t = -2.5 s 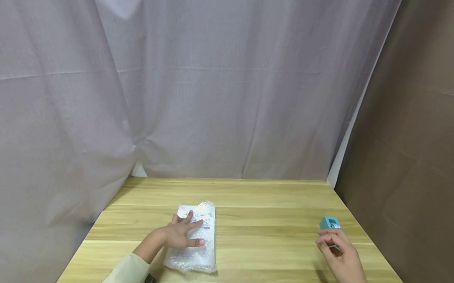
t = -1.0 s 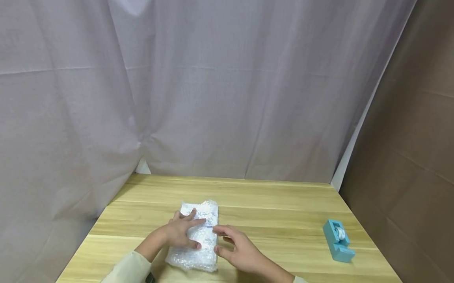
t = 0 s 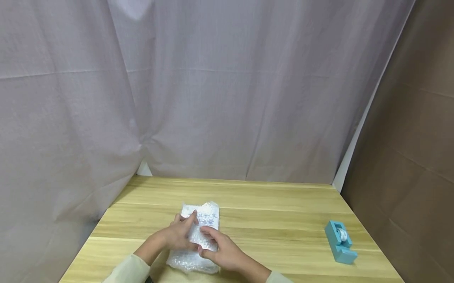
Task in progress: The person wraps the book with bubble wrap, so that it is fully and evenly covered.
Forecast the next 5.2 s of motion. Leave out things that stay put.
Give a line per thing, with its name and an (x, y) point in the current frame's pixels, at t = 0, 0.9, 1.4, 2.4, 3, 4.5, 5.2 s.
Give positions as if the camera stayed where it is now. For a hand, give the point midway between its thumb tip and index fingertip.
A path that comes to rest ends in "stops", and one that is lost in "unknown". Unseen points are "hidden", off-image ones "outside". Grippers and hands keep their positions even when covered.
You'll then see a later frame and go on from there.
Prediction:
strip of clear tape: (201, 240) (198, 242) (196, 242) (191, 244) (191, 245) hidden hidden
right hand: (207, 237) (204, 239) (202, 240) (193, 244) stops

